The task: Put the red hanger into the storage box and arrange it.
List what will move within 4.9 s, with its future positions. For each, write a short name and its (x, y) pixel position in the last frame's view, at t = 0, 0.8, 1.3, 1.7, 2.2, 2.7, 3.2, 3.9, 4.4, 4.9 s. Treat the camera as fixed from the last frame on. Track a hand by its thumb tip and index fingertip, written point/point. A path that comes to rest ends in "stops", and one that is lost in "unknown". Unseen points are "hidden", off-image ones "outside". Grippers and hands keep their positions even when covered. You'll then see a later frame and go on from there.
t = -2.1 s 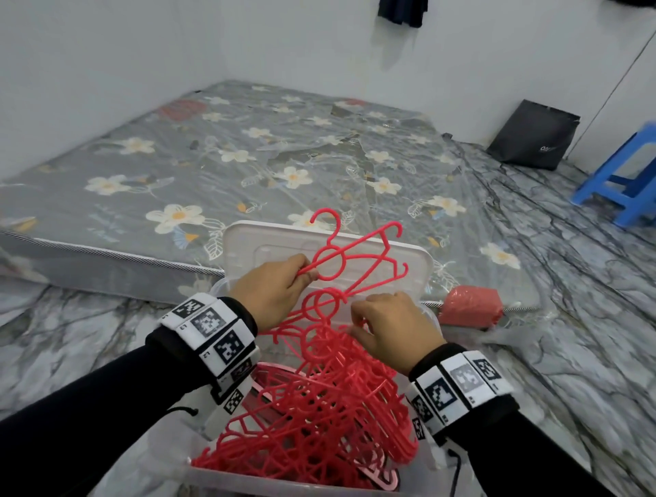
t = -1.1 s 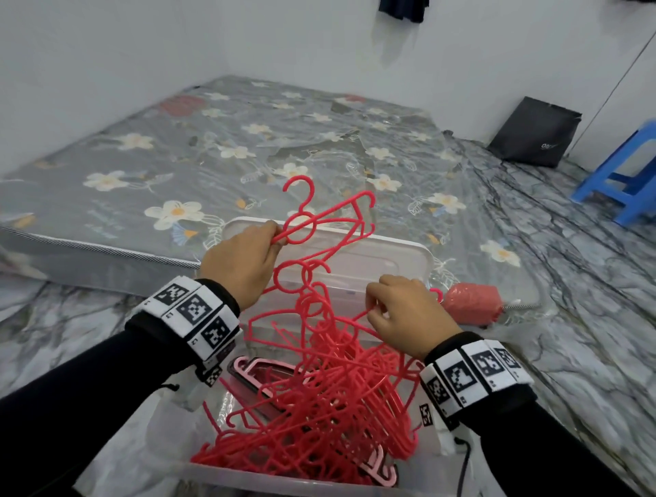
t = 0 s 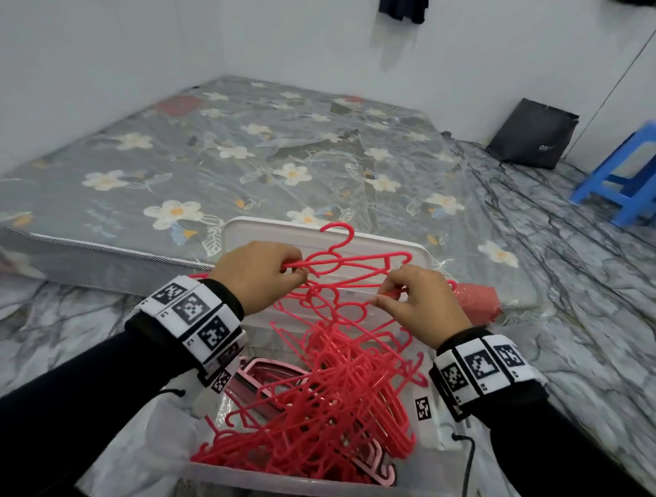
bunch of red hangers: (324, 268) (314, 251) (314, 257) (339, 272) (309, 248) (297, 279) (303, 290) (306, 242) (319, 250) (344, 276)
red plastic hanger: (359, 316) (352, 337) (355, 327) (358, 326) (365, 338) (401, 309) (398, 324) (387, 329) (389, 273) (356, 277)
left hand: (305, 264)/(286, 278) (305, 259)/(291, 261) (315, 274)/(300, 266) (326, 285)/(325, 292) (299, 259)/(299, 264) (286, 285)/(278, 290) (295, 290)/(287, 303) (286, 240)/(297, 252) (296, 246)/(309, 258) (339, 279)/(334, 288)
right hand: (366, 299)/(384, 300) (366, 316)/(369, 321) (371, 306)/(361, 312) (377, 311)/(352, 306) (390, 327)/(372, 324) (423, 300)/(408, 295) (407, 307)/(403, 309) (393, 309)/(382, 309) (402, 263)/(395, 263) (367, 262)/(365, 254)

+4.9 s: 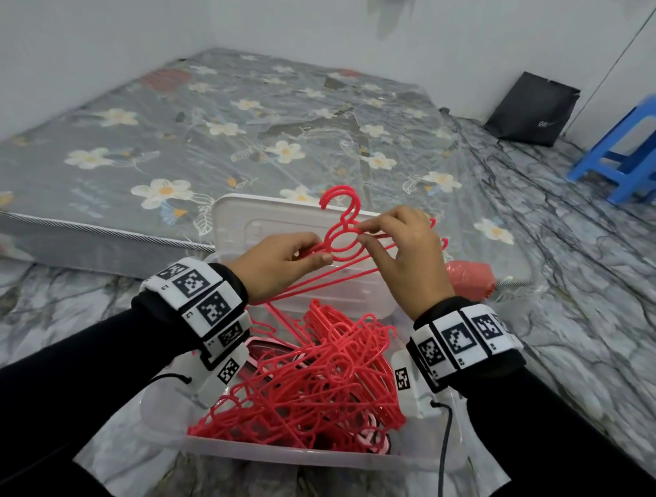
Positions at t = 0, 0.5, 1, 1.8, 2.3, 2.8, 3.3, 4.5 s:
bunch of red hangers: (336, 251) (322, 192) (304, 160) (270, 151) (258, 207) (314, 229) (323, 248) (314, 253)
red plastic hanger: hidden (274, 327) (281, 316) (290, 323) (341, 245) (338, 255) (338, 277) hidden
left hand: (331, 253)/(327, 263) (307, 193)/(305, 215) (283, 176)/(293, 200) (247, 145)/(259, 182) (262, 187)/(254, 212) (307, 227)/(301, 243) (316, 245)/(309, 259) (309, 240)/(296, 246)
right hand: (360, 236)/(358, 227) (290, 315)/(291, 294) (303, 290)/(298, 286) (327, 291)/(325, 287) (407, 225)/(410, 208) (413, 232)/(434, 193) (356, 265)/(348, 257) (365, 257)/(367, 258)

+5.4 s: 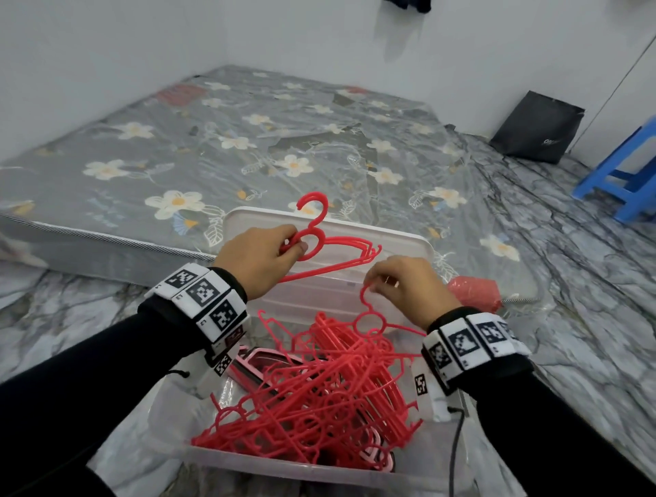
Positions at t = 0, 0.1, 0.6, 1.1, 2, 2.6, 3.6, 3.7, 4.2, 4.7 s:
bunch of red hangers: (308, 251) (305, 243) (310, 252) (327, 278) (300, 266) (289, 257) (320, 281) (325, 284) (317, 282) (305, 254)
red plastic hanger: (369, 330) (365, 315) (338, 311) (350, 284) hidden hidden hidden hidden hidden hidden
red plastic hanger: hidden hidden hidden hidden hidden (322, 383) (327, 303) (325, 300) (322, 294) (337, 290)
left hand: (304, 240)/(290, 253) (301, 233)/(289, 245) (306, 240)/(292, 255) (333, 295)/(312, 283) (292, 244)/(277, 250) (281, 241)/(267, 242) (317, 284)/(301, 279) (319, 290)/(303, 283) (309, 271)/(297, 275) (308, 252)/(288, 259)
right hand: (372, 287)/(366, 287) (385, 269)/(383, 267) (373, 279)/(358, 269) (361, 257)/(360, 257) (347, 298)/(337, 279) (340, 383)/(340, 382) (391, 248)/(380, 251) (391, 245)/(380, 248) (368, 282)/(349, 278) (364, 285)/(362, 280)

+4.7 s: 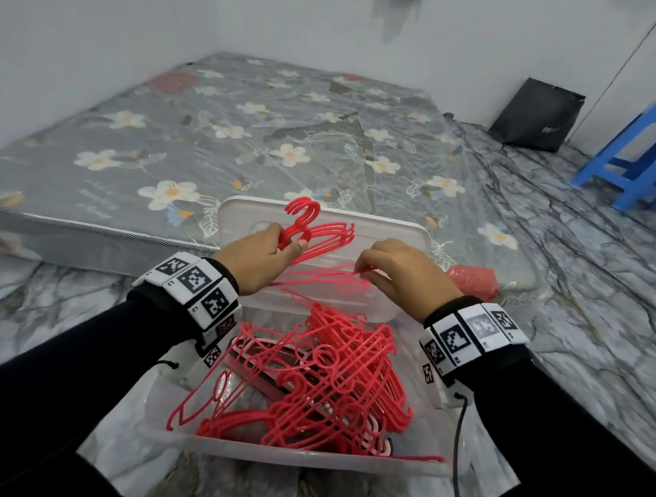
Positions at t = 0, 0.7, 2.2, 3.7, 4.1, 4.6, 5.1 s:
bunch of red hangers: (300, 242) (313, 262) (290, 214) (286, 211) (279, 216) (267, 255) (259, 255)
red plastic hanger: hidden hidden (317, 332) (322, 305) (332, 289) (335, 289) (348, 287)
left hand: (304, 240)/(284, 248) (306, 252)/(291, 255) (283, 206)/(266, 214) (279, 204)/(266, 210) (275, 211)/(262, 213) (258, 267)/(247, 246) (242, 277)/(235, 249)
right hand: (361, 272)/(358, 268) (360, 286)/(365, 291) (334, 332)/(316, 324) (332, 278)/(309, 282) (342, 273)/(337, 268) (344, 268)/(340, 262) (359, 268)/(355, 265)

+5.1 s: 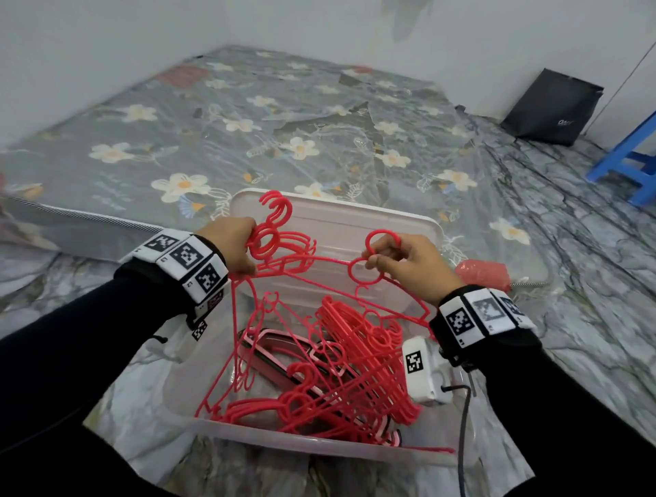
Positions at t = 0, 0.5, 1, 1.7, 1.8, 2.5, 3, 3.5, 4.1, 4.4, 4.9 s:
bunch of red hangers: (272, 247) (275, 238) (293, 200) (322, 231) (329, 234) (320, 239) (318, 240) (310, 222) (311, 227) (319, 232) (339, 245)
red plastic hanger: (361, 279) (389, 218) (375, 269) (332, 249) hidden hidden hidden hidden hidden hidden hidden
red plastic hanger: hidden hidden hidden hidden hidden hidden (316, 368) (317, 343) (364, 286) (365, 286) (353, 261)
left hand: (255, 268)/(248, 240) (272, 244)/(257, 237) (295, 199)/(285, 201) (333, 216)/(313, 229) (343, 234)/(316, 241) (325, 236)/(303, 241) (320, 240)/(298, 244) (312, 223)/(288, 230) (316, 224)/(294, 230) (327, 227)/(300, 236) (354, 263)/(332, 249)
right hand: (371, 260)/(368, 257) (415, 212)/(418, 198) (389, 257)/(383, 244) (354, 246)/(351, 241) (355, 240)/(353, 239) (346, 341)/(344, 338) (314, 360)/(310, 346) (316, 311)/(315, 295) (372, 263)/(365, 260) (373, 262)/(366, 260) (368, 246)/(365, 241)

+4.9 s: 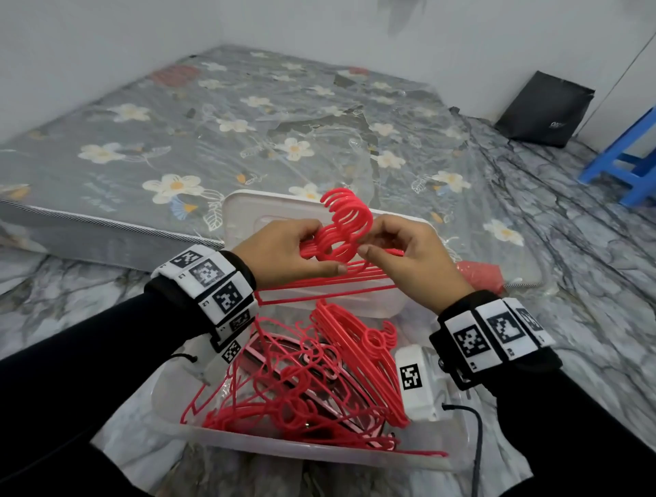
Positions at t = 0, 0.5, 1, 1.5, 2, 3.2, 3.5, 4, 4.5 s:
bunch of red hangers: (332, 248) (335, 250) (325, 228) (319, 206) (298, 191) (318, 212) (319, 221) (327, 257) (321, 263)
red plastic hanger: hidden hidden hidden hidden (304, 324) (361, 294) (365, 294) (385, 269) (372, 256)
left hand: (347, 266)/(325, 252) (349, 256)/(326, 256) (328, 215)/(318, 223) (310, 190)/(312, 207) (292, 176)/(289, 194) (312, 193)/(303, 220) (318, 209)/(306, 220) (345, 278)/(322, 260) (327, 267)/(312, 261)
right hand: (361, 249)/(358, 244) (361, 242)/(359, 237) (324, 319)/(319, 295) (273, 358)/(279, 334) (300, 308)/(299, 303) (309, 287)/(302, 283) (321, 281)/(316, 278) (350, 273)/(345, 269) (364, 253)/(355, 251)

